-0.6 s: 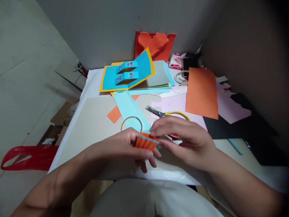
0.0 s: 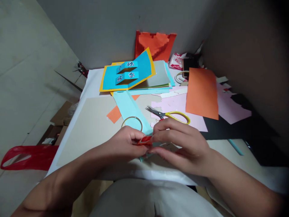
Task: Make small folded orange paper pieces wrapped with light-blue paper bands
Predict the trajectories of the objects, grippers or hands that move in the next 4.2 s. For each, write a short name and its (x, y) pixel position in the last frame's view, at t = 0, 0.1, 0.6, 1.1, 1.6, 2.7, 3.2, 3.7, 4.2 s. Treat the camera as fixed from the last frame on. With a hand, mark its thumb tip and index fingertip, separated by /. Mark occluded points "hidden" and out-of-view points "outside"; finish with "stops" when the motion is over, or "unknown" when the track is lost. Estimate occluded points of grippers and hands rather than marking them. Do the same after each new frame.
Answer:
folded orange paper piece with light-blue band: (145, 141) (145, 143) (149, 151) (147, 141) (148, 134) (150, 132) (152, 136) (150, 131) (149, 130)
left hand: (152, 154)/(143, 156) (151, 151)/(138, 152) (151, 165)/(152, 165) (152, 158)/(155, 152) (151, 142)/(149, 140) (152, 138)/(152, 147) (147, 138)/(156, 150) (153, 137)/(152, 145) (150, 135)/(154, 144)
right hand: (156, 149)/(153, 147) (154, 149)/(154, 150) (161, 146)/(162, 152) (152, 143)/(155, 142) (156, 137)/(158, 140) (155, 133)/(157, 133) (161, 134)/(160, 133) (156, 139)/(158, 134) (158, 130)/(160, 131)

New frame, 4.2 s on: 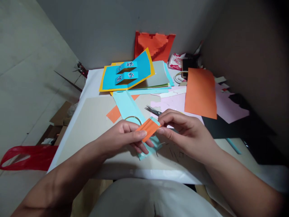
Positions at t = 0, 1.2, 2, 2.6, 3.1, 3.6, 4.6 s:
folded orange paper piece with light-blue band: (148, 129) (147, 128) (147, 127) (149, 140) (147, 136) (147, 141) (146, 145)
left hand: (149, 133)/(153, 143) (152, 139)/(152, 124) (150, 131)/(153, 136) (155, 137)/(147, 149) (150, 134)/(139, 147) (151, 136)/(149, 146) (152, 146)/(151, 141)
right hand: (157, 129)/(159, 130) (155, 129)/(156, 130) (156, 126)/(153, 127) (155, 131)/(153, 139) (151, 133)/(151, 136) (152, 135)/(154, 140) (152, 136)/(149, 141)

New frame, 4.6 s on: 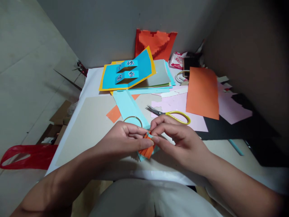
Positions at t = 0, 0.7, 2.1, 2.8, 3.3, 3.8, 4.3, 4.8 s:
folded orange paper piece with light-blue band: (147, 146) (147, 139) (149, 147) (147, 134) (146, 139) (146, 137) (147, 140) (143, 129)
left hand: (153, 148)/(152, 142) (154, 151)/(154, 147) (139, 143)/(141, 148) (143, 136)/(145, 141) (143, 136)/(144, 143) (142, 137)/(143, 143) (143, 146)/(142, 149) (137, 131)/(129, 136)
right hand: (153, 138)/(150, 143) (157, 132)/(154, 136) (152, 141)/(152, 137) (153, 138)/(150, 141) (151, 141)/(150, 144) (151, 140)/(148, 143) (151, 143)/(151, 147) (150, 137)/(155, 135)

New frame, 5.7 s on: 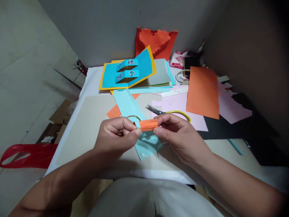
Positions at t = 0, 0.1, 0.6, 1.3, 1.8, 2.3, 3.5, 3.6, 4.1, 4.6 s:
folded orange paper piece with light-blue band: (146, 125) (147, 125) (150, 122) (147, 124) (152, 123) (150, 125) (147, 125) (147, 125) (144, 127) (136, 120)
left hand: (138, 132)/(132, 139) (138, 132)/(132, 141) (142, 130)/(142, 131) (141, 132)/(136, 142) (141, 129)/(143, 133) (141, 130)/(139, 139) (140, 128)/(138, 134) (141, 128)/(137, 136) (138, 127)/(132, 136) (130, 116)/(125, 123)
right hand: (153, 129)/(158, 125) (155, 128)/(160, 127) (156, 124)/(162, 126) (154, 126)/(153, 124) (157, 127)/(158, 127) (156, 129)/(157, 127) (149, 129)/(153, 131) (149, 130)/(154, 133) (154, 127)/(159, 129) (149, 138)/(137, 133)

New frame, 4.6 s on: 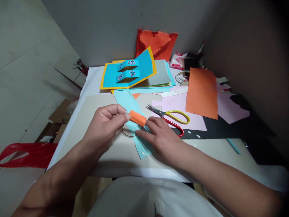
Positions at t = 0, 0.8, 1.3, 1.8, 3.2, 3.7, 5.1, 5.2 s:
folded orange paper piece with light-blue band: (136, 118) (143, 134) (147, 136) (140, 125) (141, 127) (141, 127) (126, 126) hidden
thin roll of tape: (131, 127) (152, 145) (145, 137) (147, 129) (160, 135) (159, 129) (148, 124) (147, 124)
left hand: (131, 115)/(126, 121) (140, 129)/(140, 132) (142, 130)/(142, 136) (144, 137)/(147, 144) (158, 157)/(168, 152) (159, 150)/(161, 151) (151, 138)/(152, 143) (151, 138)/(153, 143)
right hand: (149, 137)/(137, 132) (155, 128)/(155, 134) (154, 124)/(154, 129) (157, 117)/(158, 123) (165, 119)/(159, 120) (158, 118)/(155, 116) (155, 134)/(154, 131) (156, 135)/(154, 134)

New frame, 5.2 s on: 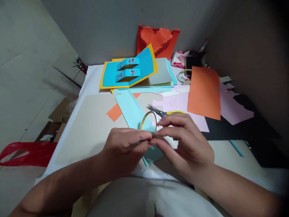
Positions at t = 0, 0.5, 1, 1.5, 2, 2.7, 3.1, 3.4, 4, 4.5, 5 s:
folded orange paper piece with light-blue band: hidden hidden hidden (129, 143) (129, 143) hidden hidden hidden hidden (129, 145) (135, 140)
thin roll of tape: (149, 125) (148, 124) (149, 122) (147, 131) (142, 132) (142, 132) (145, 135) (150, 133) (161, 130) (162, 128) (162, 132)
left hand: (152, 141)/(154, 145) (151, 137)/(151, 143) (149, 136)/(152, 141) (149, 138)/(151, 141) (148, 138)/(143, 152) (145, 139)/(143, 152) (143, 148)/(144, 157) (141, 140)/(142, 149) (143, 139)/(140, 126) (121, 144)/(121, 144) (136, 142)/(131, 151)
right hand: (157, 137)/(156, 137) (159, 135)/(158, 137) (159, 135)/(163, 140) (161, 135)/(155, 138) (156, 134)/(152, 137) (156, 135)/(152, 140) (159, 147)/(150, 149) (164, 153)/(157, 159) (163, 123)/(159, 105) (154, 127)/(154, 106) (152, 141)/(146, 121)

